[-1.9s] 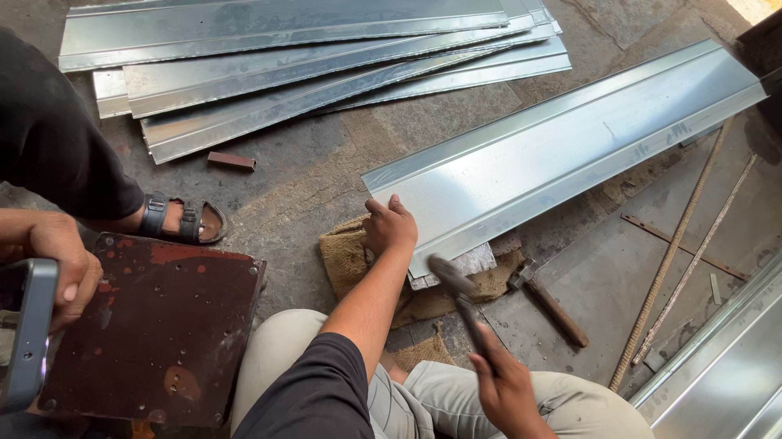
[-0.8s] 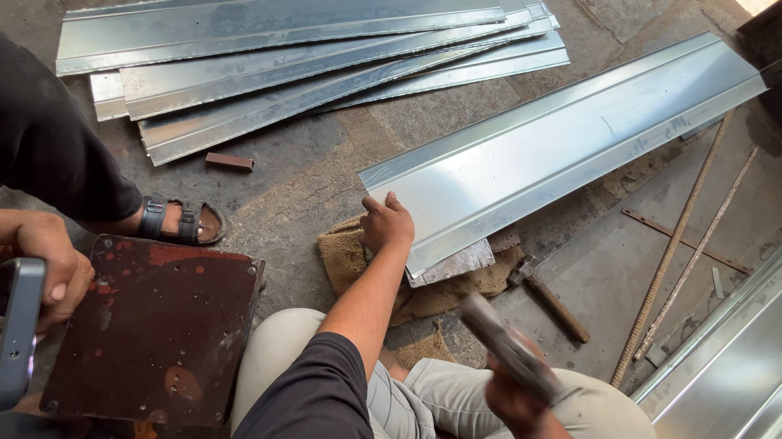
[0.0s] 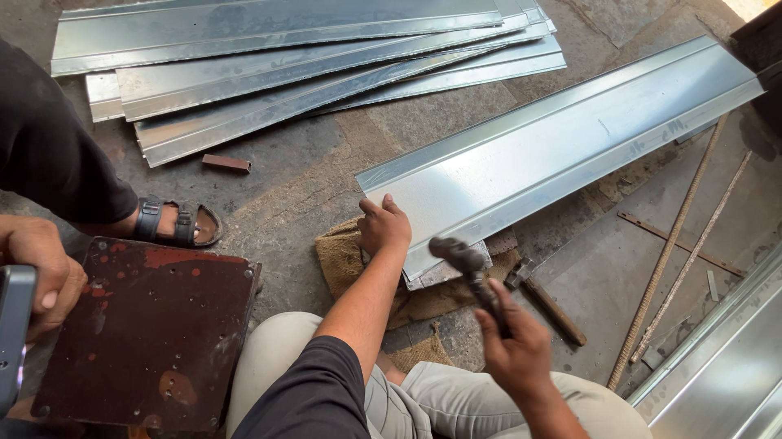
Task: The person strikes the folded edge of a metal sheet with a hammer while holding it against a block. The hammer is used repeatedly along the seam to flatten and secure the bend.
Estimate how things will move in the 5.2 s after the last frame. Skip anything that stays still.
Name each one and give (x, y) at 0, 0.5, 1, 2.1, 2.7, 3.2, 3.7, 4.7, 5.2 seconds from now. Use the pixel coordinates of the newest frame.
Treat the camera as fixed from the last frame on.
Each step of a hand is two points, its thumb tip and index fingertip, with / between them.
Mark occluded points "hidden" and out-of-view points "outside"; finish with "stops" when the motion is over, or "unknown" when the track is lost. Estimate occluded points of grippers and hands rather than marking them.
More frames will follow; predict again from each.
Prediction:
ball-peen hammer with dark handle: (477, 283) (454, 290) (651, 403) (751, 378) (777, 379) (535, 268) (494, 273) outside (507, 273)
long galvanized metal sheet: (562, 145) (560, 148) (562, 151) (565, 152) (562, 157) (559, 157) (558, 161) (561, 154) (555, 155)
right hand: (478, 314)/(493, 280) (467, 315)/(475, 288) (616, 392)/(591, 354) (745, 401)/(712, 360) (713, 384)/(726, 345) (541, 308)/(560, 277) (496, 303)/(504, 287) outside (505, 314)/(521, 284)

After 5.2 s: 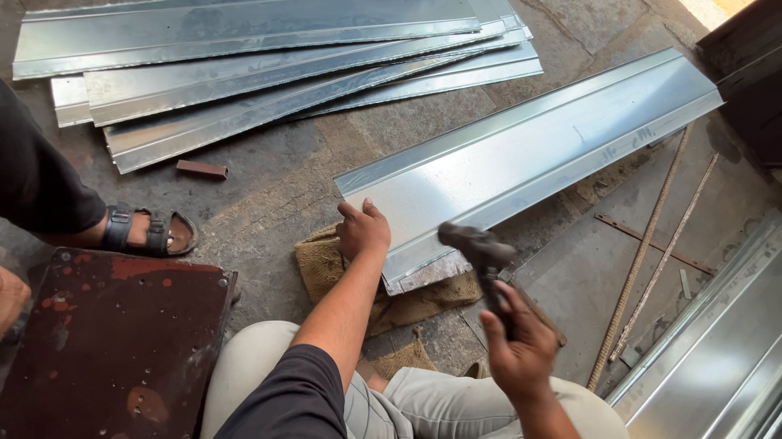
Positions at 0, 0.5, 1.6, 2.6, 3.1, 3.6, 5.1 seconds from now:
ball-peen hammer with dark handle: (487, 274) (444, 289) (463, 297) (705, 376) (572, 262) (490, 275) (704, 327)
right hand: (486, 315)/(501, 285) (449, 320)/(456, 295) (475, 328)/(482, 309) (651, 380)/(655, 346) (559, 317)/(571, 289) (493, 307)/(502, 288) (624, 354)/(650, 322)

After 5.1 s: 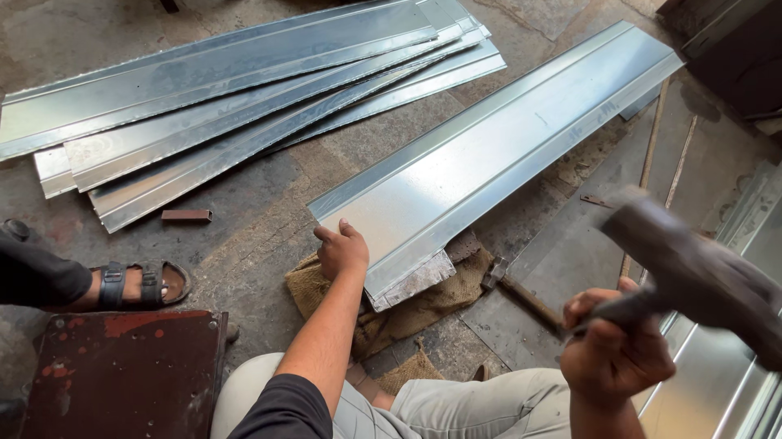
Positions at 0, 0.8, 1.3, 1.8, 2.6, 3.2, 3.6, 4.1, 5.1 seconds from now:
ball-peen hammer with dark handle: (666, 290) (514, 280) (520, 281) (519, 297) (531, 289) (471, 284) (659, 365) (526, 242) (632, 397)
long galvanized metal sheet: (499, 152) (500, 154) (481, 166) (457, 182) (467, 186) (465, 177) (458, 180) (460, 177) (465, 181)
left hand: (345, 222)/(325, 235) (344, 222)/(325, 235) (344, 220)/(319, 232) (306, 231)/(279, 242) (279, 244)/(259, 258) (299, 245)/(277, 257) stops
right hand: (595, 330)/(615, 294) (508, 308)/(512, 287) (517, 309)/(509, 300) (511, 305)/(507, 306) (512, 312)/(512, 315) (471, 319)/(481, 291) (726, 410)/(686, 359) (507, 308)/(516, 268) outside/(674, 410)

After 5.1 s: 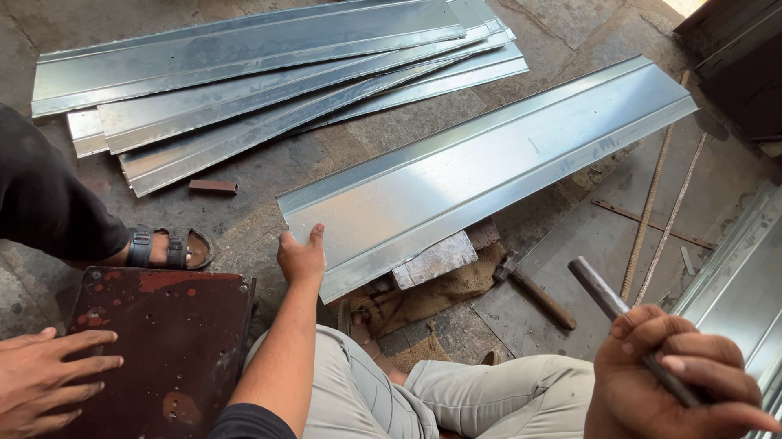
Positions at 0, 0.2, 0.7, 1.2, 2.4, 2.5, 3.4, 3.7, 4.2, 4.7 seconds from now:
ball-peen hammer with dark handle: (654, 354) (718, 335) (455, 260) (519, 292) (566, 278) (445, 263) (483, 258) (504, 296) stops
left hand: (322, 225)/(300, 236) (319, 223)/(297, 235) (316, 225)/(291, 237) (311, 224)/(286, 237) (314, 227)/(295, 238) (314, 228)/(296, 237) (312, 222)/(295, 233) (313, 220)/(284, 230) (349, 244)/(325, 217) (369, 295)/(367, 239)
right hand: (762, 428)/(693, 364) outside/(746, 404) (462, 280)/(468, 275) (500, 287)/(494, 301) (530, 300)/(538, 276) (453, 277)/(455, 262) (475, 275)/(477, 267) (499, 302)/(491, 304) (497, 291)/(496, 298) (493, 293)/(494, 298)

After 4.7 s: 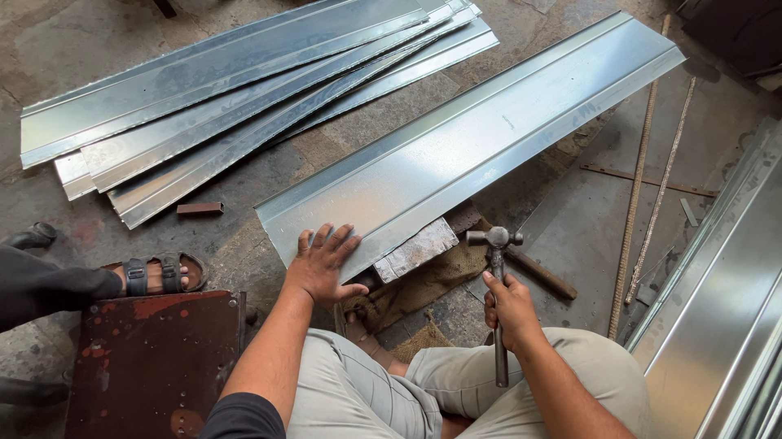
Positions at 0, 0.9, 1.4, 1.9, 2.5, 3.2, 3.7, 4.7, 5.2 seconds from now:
ball-peen hammer with dark handle: (497, 278) (463, 258) (466, 263) (471, 255) (494, 217) (463, 238) (545, 212) (673, 136) (445, 236)
right hand: (486, 275)/(488, 280) (460, 271)/(468, 263) (459, 270)/(466, 268) (466, 267)/(470, 260) (490, 243)/(500, 220) (473, 244)/(477, 221) (529, 243)/(540, 216) (616, 219)/(626, 181) (455, 272)/(458, 250)

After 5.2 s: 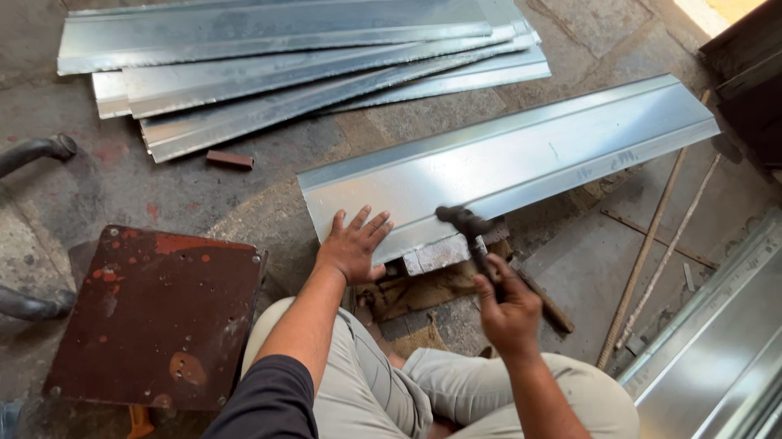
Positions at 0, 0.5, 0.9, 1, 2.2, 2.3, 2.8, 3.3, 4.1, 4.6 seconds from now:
ball-peen hammer with dark handle: (477, 248) (449, 268) (632, 316) (484, 265) (481, 258) (466, 257) (492, 263) (607, 304) (494, 249) (483, 256)
right hand: (479, 284)/(485, 264) (457, 287)/(463, 267) (559, 312)/(569, 288) (484, 288)/(486, 277) (490, 288)/(499, 269) (472, 281)/(481, 264) (496, 284)/(499, 267) (549, 305)/(566, 278) (495, 276)/(511, 253) (493, 273)/(507, 254)

